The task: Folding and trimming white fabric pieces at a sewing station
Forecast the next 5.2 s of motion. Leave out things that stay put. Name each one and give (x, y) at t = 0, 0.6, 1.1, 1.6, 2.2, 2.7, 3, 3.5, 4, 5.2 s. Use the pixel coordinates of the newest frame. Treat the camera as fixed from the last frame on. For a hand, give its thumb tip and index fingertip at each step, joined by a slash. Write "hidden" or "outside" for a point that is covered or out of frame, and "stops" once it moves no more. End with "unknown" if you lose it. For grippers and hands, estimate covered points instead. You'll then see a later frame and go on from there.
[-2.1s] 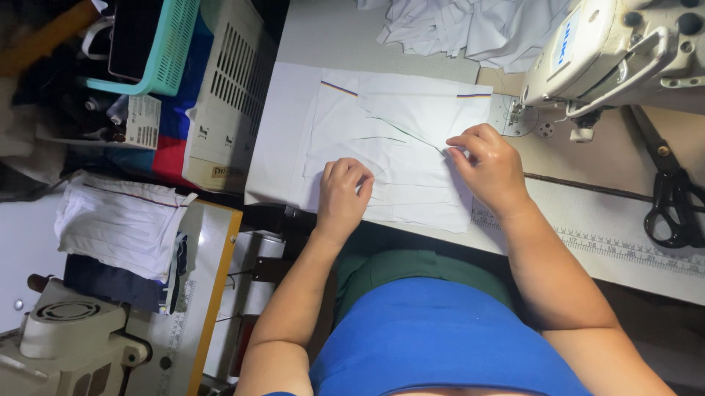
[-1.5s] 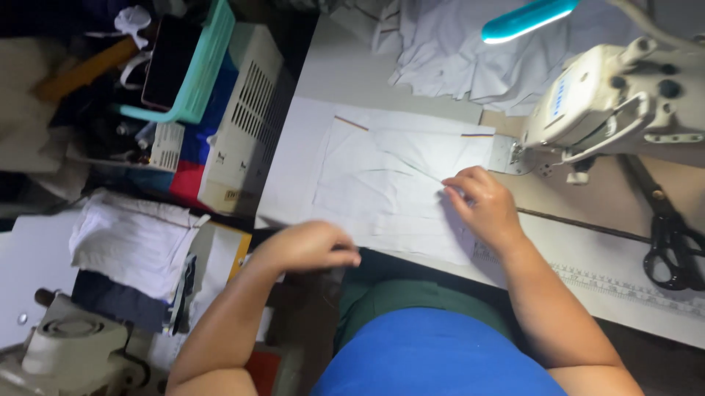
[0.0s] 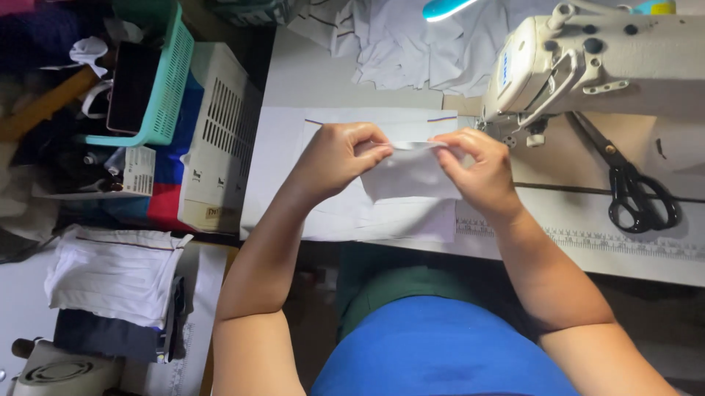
small white fabric piece: (411, 172) (412, 176) (414, 194) (413, 197) (414, 200) (406, 201) (406, 201) (406, 201) (406, 201) hidden
large white fabric panel: (284, 165) (284, 165) (284, 165) (284, 165) (284, 165) (284, 165) (284, 165) (278, 176) (279, 147) (357, 173)
left hand: (387, 152)/(388, 149) (375, 204)/(381, 198) (376, 218)/(382, 211) (373, 223)/(379, 214) (368, 226)/(381, 217) (255, 193)/(243, 171) (246, 177)/(254, 190) (246, 186)/(250, 187) (301, 178)/(314, 162) (378, 223)/(382, 215)
right hand: (435, 151)/(432, 144) (443, 198)/(435, 197) (450, 223)/(440, 222) (451, 228)/(440, 225) (459, 228)/(442, 225) (462, 210)/(440, 201) (463, 212)/(441, 205) (464, 209)/(443, 202) (456, 202)/(434, 190) (415, 106)/(407, 98)

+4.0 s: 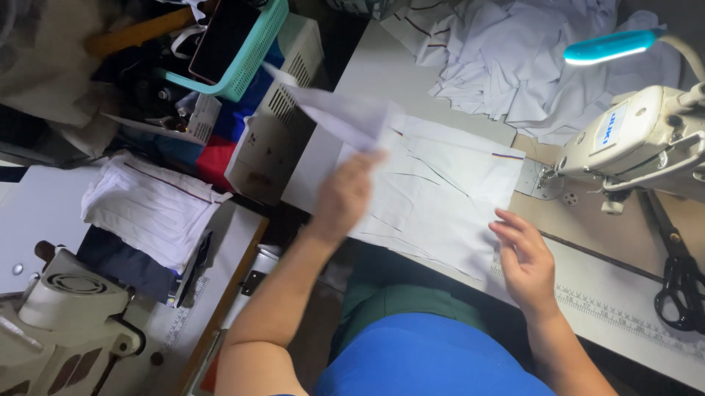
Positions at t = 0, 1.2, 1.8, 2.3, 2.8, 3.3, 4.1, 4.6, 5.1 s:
large white fabric panel: (358, 137) (413, 183) (425, 184) (428, 188) (435, 185) (436, 186) (436, 187) stops
left hand: (364, 172)/(383, 161) (422, 238)/(430, 232) (442, 257)/(453, 256) (443, 272)/(465, 270) (347, 188)/(353, 174) (347, 190)/(347, 182) (349, 192)/(345, 187) (344, 198)/(337, 199) (339, 198)/(336, 190)
right hand: (509, 242)/(491, 224) (491, 135)/(485, 125) (526, 159)/(519, 142) (515, 157)/(512, 138) (492, 266)/(494, 262) (491, 266)/(493, 266) (487, 268)/(492, 268) (491, 243)/(508, 234) (493, 235)/(502, 237)

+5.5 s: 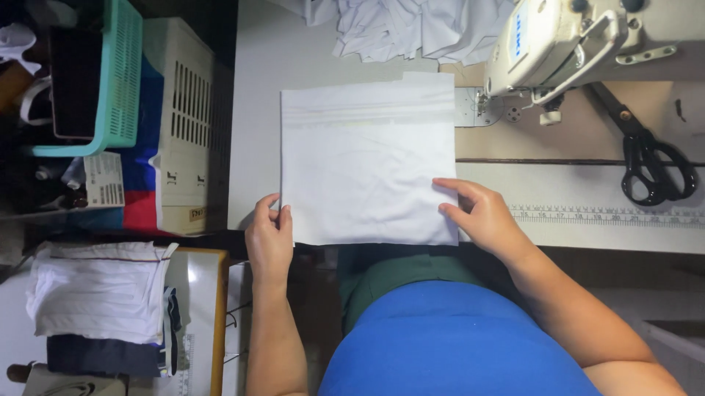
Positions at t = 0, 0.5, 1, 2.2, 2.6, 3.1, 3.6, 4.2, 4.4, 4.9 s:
large white fabric panel: (370, 162) (373, 164) (371, 162) (379, 174) (382, 176) (377, 177) (376, 163) stops
pile of white fabric pieces: (419, 29) (419, 29) (419, 29) outside outside outside outside outside stops
left hand: (284, 210)/(277, 200) (426, 131)/(427, 113) (463, 99)/(460, 100) outside (484, 1)/outside outside (461, 21)/outside (447, 48)/(457, 34) (466, 103)/(476, 81) (473, 109)/(472, 104)
right hand: (443, 207)/(439, 180) (445, 220)/(438, 197) (448, 222)/(440, 200) (453, 223)/(445, 209) (451, 227)/(445, 214) (449, 228)/(444, 217) (452, 219)/(444, 206) stops

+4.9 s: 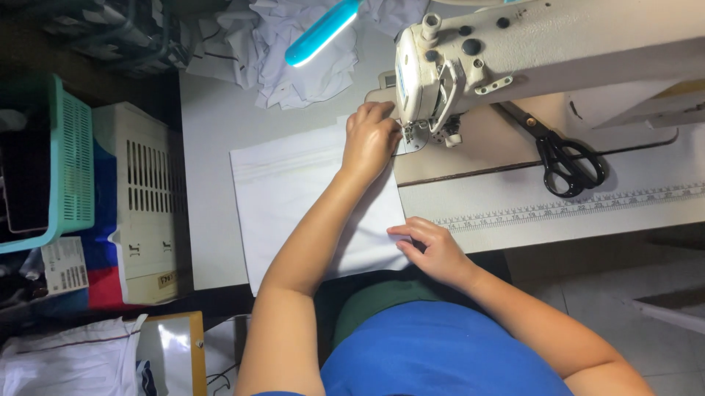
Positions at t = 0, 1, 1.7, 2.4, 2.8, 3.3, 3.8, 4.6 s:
left hand: (397, 136)/(395, 133) (291, 157)/(276, 128) (353, 144)/(351, 122) (379, 114)/(381, 113) (334, 156)/(332, 138) (341, 134)/(342, 121) (384, 142)/(386, 126) (363, 134)/(381, 114)
right hand: (399, 243)/(389, 232) (401, 245)/(390, 232) (395, 244)/(386, 231) (395, 244)/(385, 230) (395, 245)/(385, 230) (399, 251)/(390, 234) (402, 258)/(393, 241) (406, 264)/(398, 247)

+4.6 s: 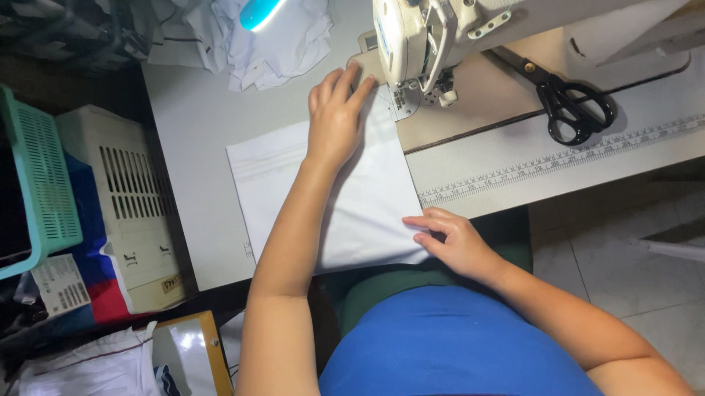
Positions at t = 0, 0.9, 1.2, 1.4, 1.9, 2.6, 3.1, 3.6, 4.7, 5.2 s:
large white fabric panel: (326, 190) (331, 193) (334, 193) (335, 203) (340, 207) (338, 196) (341, 191) stops
left hand: (354, 105)/(370, 80) (362, 104)/(374, 84) (385, 131)/(390, 116) (395, 143)/(395, 118) (413, 170)/(399, 120) (414, 178)/(400, 133) (412, 165)/(398, 124) (415, 162)/(402, 121) (380, 106)/(380, 83) (371, 97)/(367, 94)
right hand: (416, 238)/(406, 221) (425, 243)/(413, 226) (426, 243)/(415, 226) (429, 245)/(418, 230) (429, 243)/(419, 228) (429, 241)/(418, 225) stops

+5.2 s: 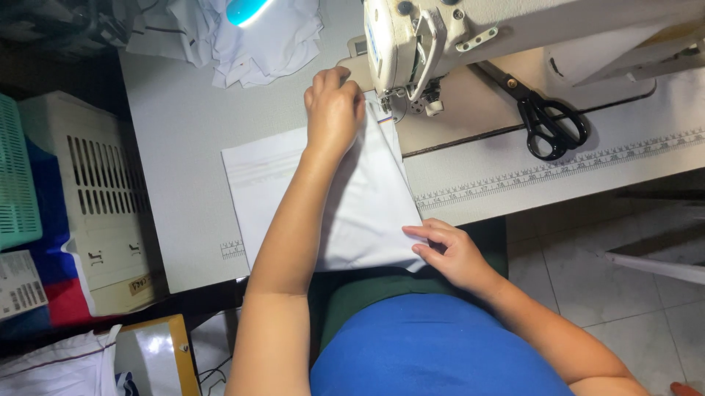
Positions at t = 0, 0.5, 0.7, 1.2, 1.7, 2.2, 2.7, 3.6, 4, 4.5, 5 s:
left hand: (361, 102)/(356, 99) (361, 107)/(360, 91) (375, 127)/(379, 123) (381, 116)/(381, 120) (385, 118)/(385, 114) (392, 153)/(390, 125) (397, 158)/(395, 129) (400, 162)/(392, 126) (397, 159)/(389, 122) (395, 155)/(383, 116) (393, 150)/(378, 113)

